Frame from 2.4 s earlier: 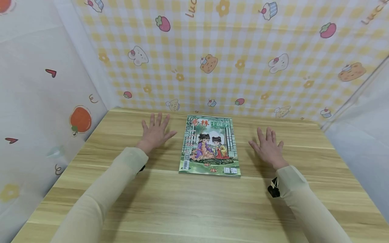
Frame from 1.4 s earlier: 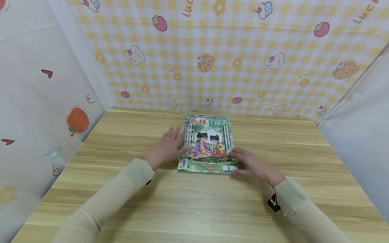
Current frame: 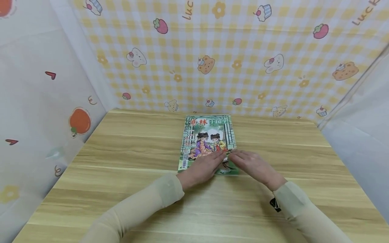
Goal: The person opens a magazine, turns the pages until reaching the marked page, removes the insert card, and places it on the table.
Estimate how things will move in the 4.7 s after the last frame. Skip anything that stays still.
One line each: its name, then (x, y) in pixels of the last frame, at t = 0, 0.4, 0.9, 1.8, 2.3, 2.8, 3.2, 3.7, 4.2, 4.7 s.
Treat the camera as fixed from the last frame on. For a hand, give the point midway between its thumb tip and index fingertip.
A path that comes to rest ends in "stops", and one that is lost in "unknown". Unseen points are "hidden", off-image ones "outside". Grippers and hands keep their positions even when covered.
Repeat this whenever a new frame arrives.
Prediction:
illustrated magazine with green cover: (208, 144) (208, 143) (207, 143) (195, 141) (188, 144) (185, 143) stops
left hand: (222, 159) (220, 152) (199, 135) (158, 137) (152, 155) (152, 156) (157, 156) (164, 150) (198, 156) (214, 148)
right hand: (230, 160) (232, 152) (224, 163) (224, 169) (224, 169) (224, 167) (227, 167) (229, 168) (229, 161) (230, 153)

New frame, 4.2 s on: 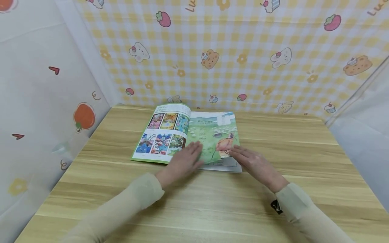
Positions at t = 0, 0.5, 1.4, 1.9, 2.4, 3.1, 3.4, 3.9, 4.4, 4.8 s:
left hand: (201, 153) (217, 145) (155, 127) (153, 140) (157, 151) (160, 148) (172, 142) (213, 156) (220, 149) (199, 135)
right hand: (232, 158) (233, 151) (227, 165) (227, 166) (228, 166) (231, 167) (232, 163) (232, 160) (231, 153) (231, 153)

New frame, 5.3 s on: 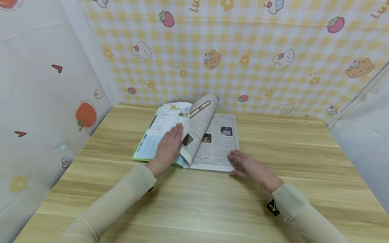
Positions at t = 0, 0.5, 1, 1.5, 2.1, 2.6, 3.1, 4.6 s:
left hand: (179, 133) (166, 133) (169, 142) (166, 149) (166, 152) (170, 150) (174, 147) (213, 148)
right hand: (228, 166) (227, 166) (227, 167) (228, 167) (228, 167) (230, 169) (231, 170) (236, 151)

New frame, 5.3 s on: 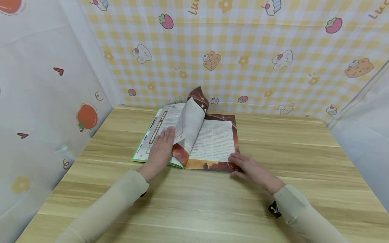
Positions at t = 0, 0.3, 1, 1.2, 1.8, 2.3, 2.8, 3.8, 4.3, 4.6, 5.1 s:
left hand: (168, 137) (163, 138) (164, 152) (163, 153) (165, 152) (177, 144) (214, 155) (181, 132) (174, 139) (172, 145) (175, 150)
right hand: (228, 167) (229, 167) (229, 167) (229, 167) (233, 171) (233, 164) (232, 159) (228, 163) (228, 166) stops

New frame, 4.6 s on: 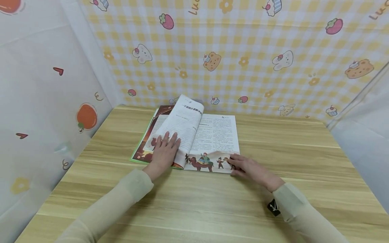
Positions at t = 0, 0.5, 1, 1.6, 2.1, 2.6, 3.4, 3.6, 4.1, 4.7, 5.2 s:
left hand: (172, 145) (175, 150) (176, 152) (179, 150) (190, 150) (222, 154) (193, 131) (178, 131) (170, 140) (166, 148) (168, 150)
right hand: (228, 167) (228, 167) (231, 170) (232, 168) (234, 160) (232, 157) (233, 154) (231, 164) (230, 168) stops

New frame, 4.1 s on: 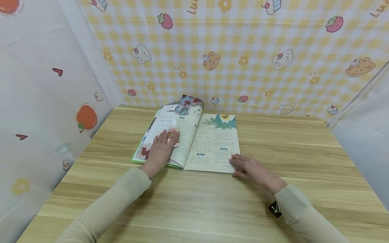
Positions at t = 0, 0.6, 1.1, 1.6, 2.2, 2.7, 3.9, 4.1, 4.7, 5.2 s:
left hand: (169, 140) (166, 148) (168, 150) (174, 147) (209, 156) (220, 152) (190, 138) (181, 135) (164, 136) (172, 140)
right hand: (230, 168) (231, 168) (232, 169) (232, 167) (232, 159) (231, 158) (231, 159) (229, 164) (230, 167) (231, 168)

